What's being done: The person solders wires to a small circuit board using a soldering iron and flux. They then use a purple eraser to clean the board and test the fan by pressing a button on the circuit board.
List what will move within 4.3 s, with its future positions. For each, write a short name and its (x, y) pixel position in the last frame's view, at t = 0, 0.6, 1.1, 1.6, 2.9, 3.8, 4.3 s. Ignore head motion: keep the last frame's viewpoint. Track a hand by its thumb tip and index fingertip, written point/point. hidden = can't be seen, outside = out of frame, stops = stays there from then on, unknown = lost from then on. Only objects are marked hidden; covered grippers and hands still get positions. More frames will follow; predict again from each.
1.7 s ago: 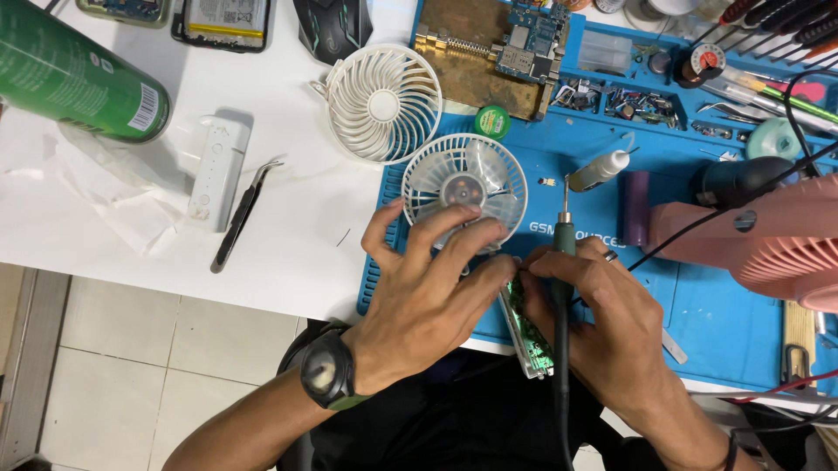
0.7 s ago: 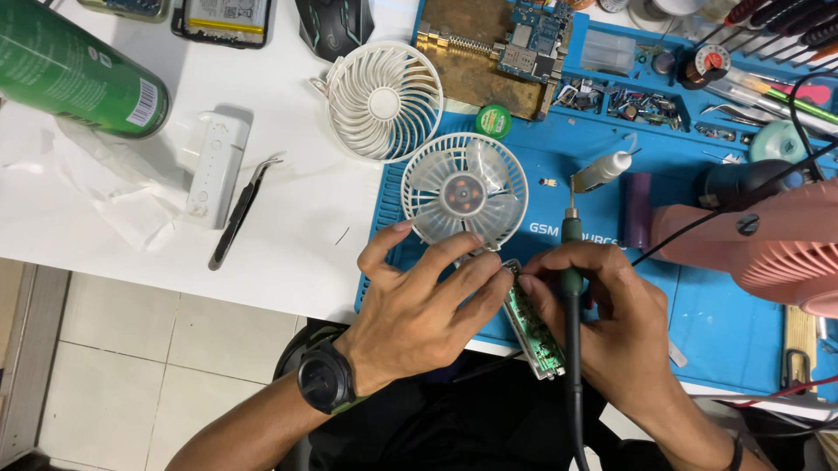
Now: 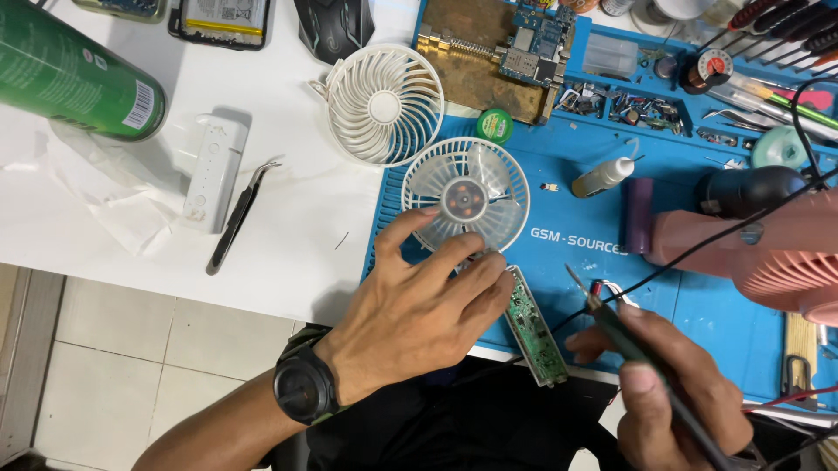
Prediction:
green-handled soldering iron: (635, 351) (575, 368) (573, 366) (574, 366) (573, 363) (585, 367) (584, 366)
fan handle with green circuit board: (533, 328) (525, 337) (524, 338) (525, 339) (525, 339) (522, 341) (513, 341)
left hand: (497, 279)/(494, 284) (502, 276)/(500, 281) (503, 270)/(503, 282) (503, 264)/(501, 282) stops
right hand: (636, 364)/(632, 307) (556, 375)/(547, 343) (549, 368)/(537, 344) (551, 371)/(542, 347) (555, 376)/(539, 347) (557, 357)/(565, 344) (557, 363)/(560, 345)

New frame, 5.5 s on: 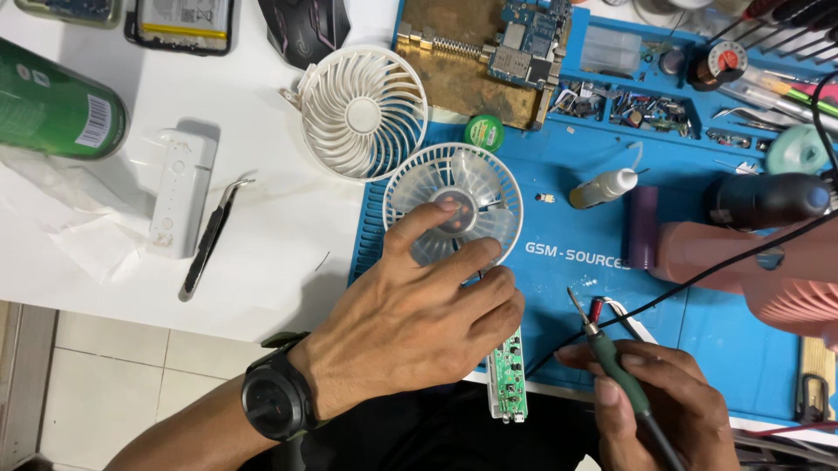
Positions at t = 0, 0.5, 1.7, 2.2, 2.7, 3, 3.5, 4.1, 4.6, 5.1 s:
fan handle with green circuit board: (507, 366) (507, 367) (512, 359) (507, 356) (507, 356) (507, 356) (500, 349) (510, 361) (490, 369) (488, 371)
purple cylindrical battery: (642, 228) (642, 228) (642, 228) (642, 228) (642, 228) (642, 228) (642, 228) (650, 302) (660, 395) (534, 405)
left hand: (503, 291)/(499, 304) (505, 289)/(500, 302) (453, 303)/(515, 325) (311, 427)/(329, 405) (449, 410)/(453, 371) (438, 379)/(446, 344) (418, 313)/(389, 240) (544, 383)/(501, 336) (472, 391)/(459, 325) (464, 389)/(462, 319)

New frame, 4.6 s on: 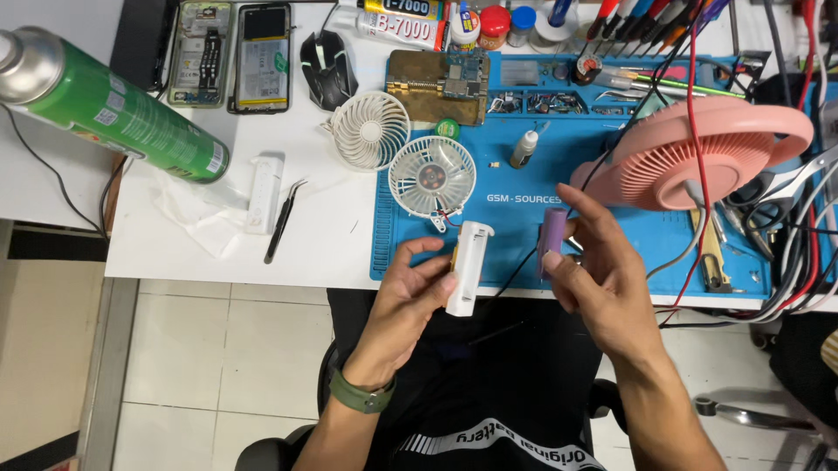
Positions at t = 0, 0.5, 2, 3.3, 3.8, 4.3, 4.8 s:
purple cylindrical battery: (553, 239) (488, 268) (471, 267) (473, 271) (469, 269) (466, 260) (466, 262)
right hand: (548, 252)/(559, 187) (482, 280)/(506, 239) (469, 300)/(482, 275) (469, 277)/(485, 249) (465, 283)/(485, 266) (454, 271)/(477, 219) (464, 288)/(479, 215)

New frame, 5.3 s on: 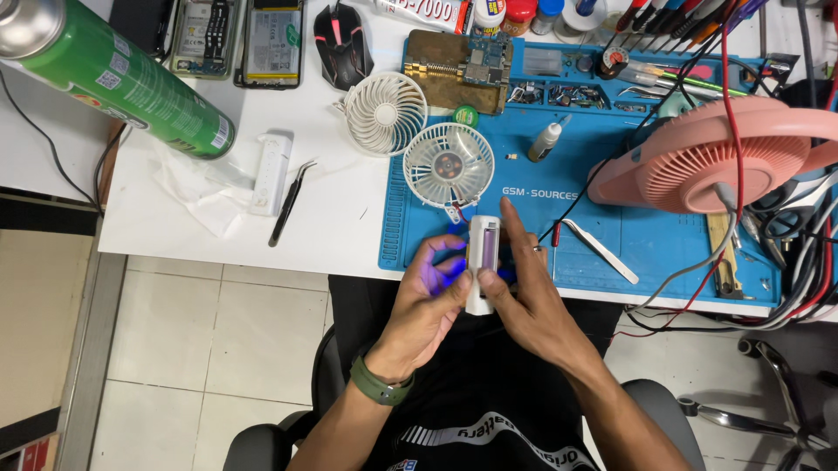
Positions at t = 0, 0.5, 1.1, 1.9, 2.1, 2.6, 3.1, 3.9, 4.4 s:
white fan head with blades: (448, 165) (448, 165) (445, 168) (435, 255) (436, 356) (442, 413) (432, 406) (416, 415) (432, 425)
fan handle with green circuit board: (483, 264) (486, 266) (497, 257) (510, 339) (509, 407) (507, 467) (485, 463) outside outside
left hand: (471, 275)/(464, 246) (512, 319)/(462, 243) (463, 239)/(434, 116) (475, 303)/(365, 255) (478, 386)/(358, 406) (469, 434)/outside (450, 424)/outside outside/(351, 378) outside/(369, 372)
right hand: (488, 272)/(506, 203) (492, 270)/(494, 231) (510, 250)/(493, 223) (511, 340)/(509, 305) (510, 413)/(509, 369) outside/(501, 414) outside/(477, 419) outside/(469, 429) outside/(494, 450)

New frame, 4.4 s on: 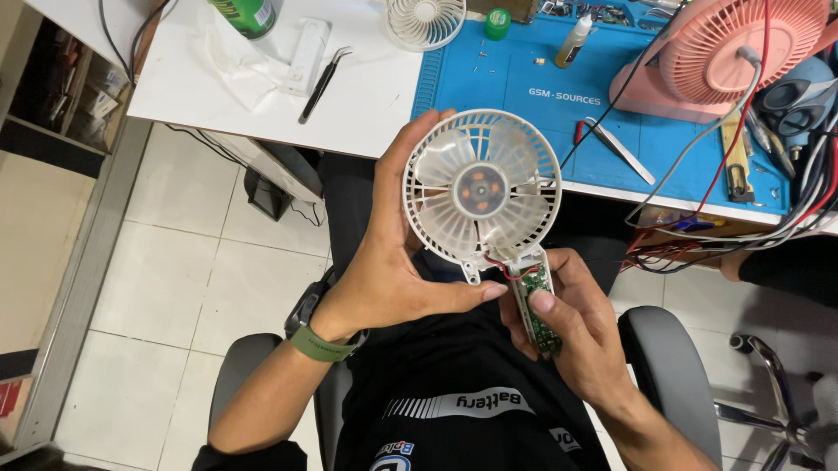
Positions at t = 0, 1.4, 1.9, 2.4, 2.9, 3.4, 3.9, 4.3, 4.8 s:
white fan head with blades: (481, 190) (508, 181) (526, 202) (533, 213) (533, 215) (529, 210) (526, 204) stops
fan handle with green circuit board: (536, 304) (547, 295) (553, 307) (558, 316) (559, 318) (560, 320) (556, 317) stops
left hand: (498, 288)/(429, 121) (539, 251)/(456, 131) (552, 274)/(471, 149) (555, 284)/(480, 155) (553, 283)/(482, 157) (554, 278)/(479, 157) (550, 273)/(476, 154) stops
right hand: (538, 293)/(522, 280) (561, 325)/(523, 271) (548, 314)/(537, 282) (552, 321)/(539, 272) (553, 320)/(552, 292) (560, 313)/(547, 299) (557, 307)/(547, 299) (556, 311)/(544, 296) (547, 323)/(538, 291)

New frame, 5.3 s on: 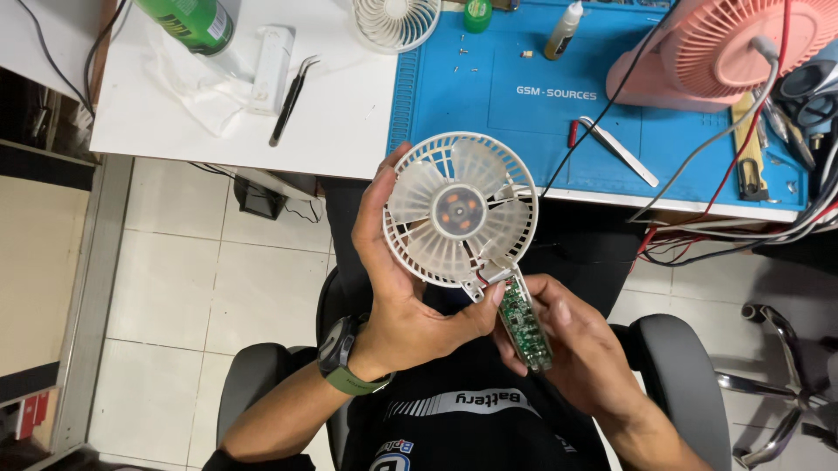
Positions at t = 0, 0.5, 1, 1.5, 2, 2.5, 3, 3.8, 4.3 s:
white fan head with blades: (460, 209) (448, 138) (469, 110) stops
fan handle with green circuit board: (521, 319) (509, 248) (497, 239) (493, 238) (482, 242) (486, 244) (484, 236) (484, 213) (532, 188)
left hand: (500, 288)/(390, 176) (482, 209)/(396, 101) (487, 182)/(431, 88) (498, 255)/(498, 237) (494, 266)/(490, 257) (483, 250)/(490, 244) (482, 241)/(487, 240) (481, 218)/(487, 220) (457, 165)/(437, 59)
right hand: (552, 304)/(504, 303) (522, 232)/(510, 249) (513, 221)/(477, 229) (507, 228)/(494, 228) (485, 208)/(483, 202) (509, 184)/(491, 186) (491, 219)/(482, 190) (489, 229)/(499, 169) (534, 212)/(537, 165)

